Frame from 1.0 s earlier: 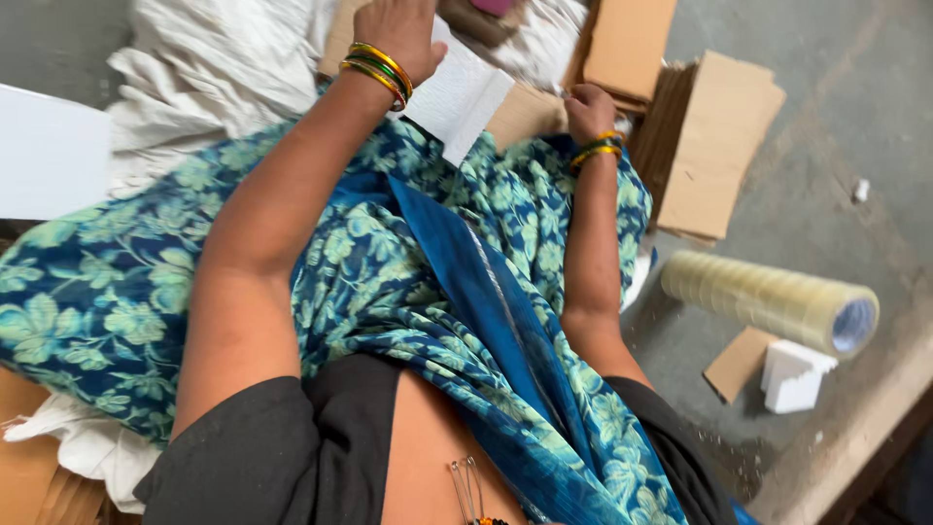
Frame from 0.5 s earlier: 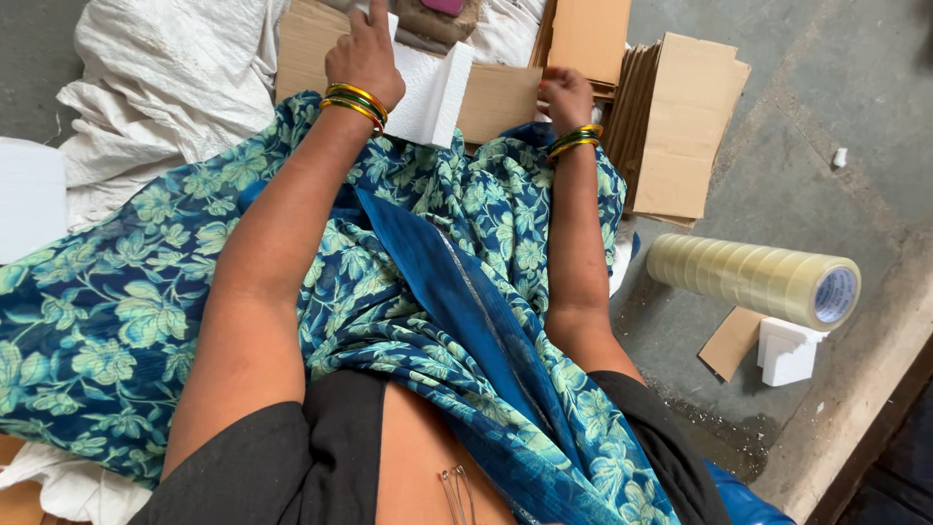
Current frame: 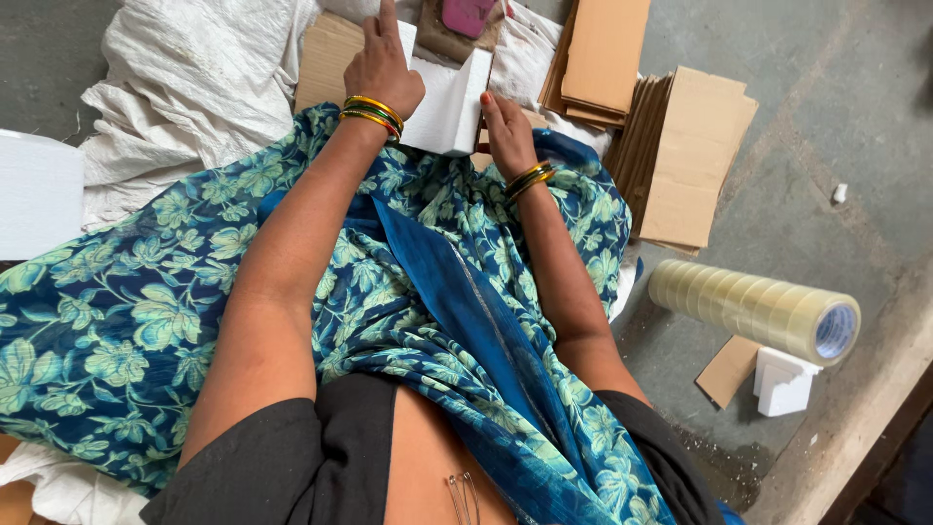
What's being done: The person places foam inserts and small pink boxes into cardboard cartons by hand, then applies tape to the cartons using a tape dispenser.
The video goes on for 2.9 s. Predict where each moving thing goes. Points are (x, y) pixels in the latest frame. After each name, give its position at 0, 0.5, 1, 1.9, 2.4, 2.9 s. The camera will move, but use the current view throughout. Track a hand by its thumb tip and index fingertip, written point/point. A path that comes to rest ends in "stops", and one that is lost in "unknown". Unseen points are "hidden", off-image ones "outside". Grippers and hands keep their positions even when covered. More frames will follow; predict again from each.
white foam insert: (442, 101) (495, 68) (507, 65) (440, 85) (436, 92) (400, 46)
long brown cardboard strip: (332, 66) (380, 84) (390, 83) (495, 91) (446, 122) (413, 75)
left hand: (402, 70)/outside (327, 6)/(336, 14) (324, 47)/(310, 58) (405, 91)/(371, 33) (461, 101)/(378, 6) (407, 79)/outside
right hand: (485, 92)/(479, 101) (543, 108)/(543, 108) (555, 106)/(553, 107) (496, 131)/(509, 107) (445, 165)/(460, 112) (428, 184)/(415, 147)

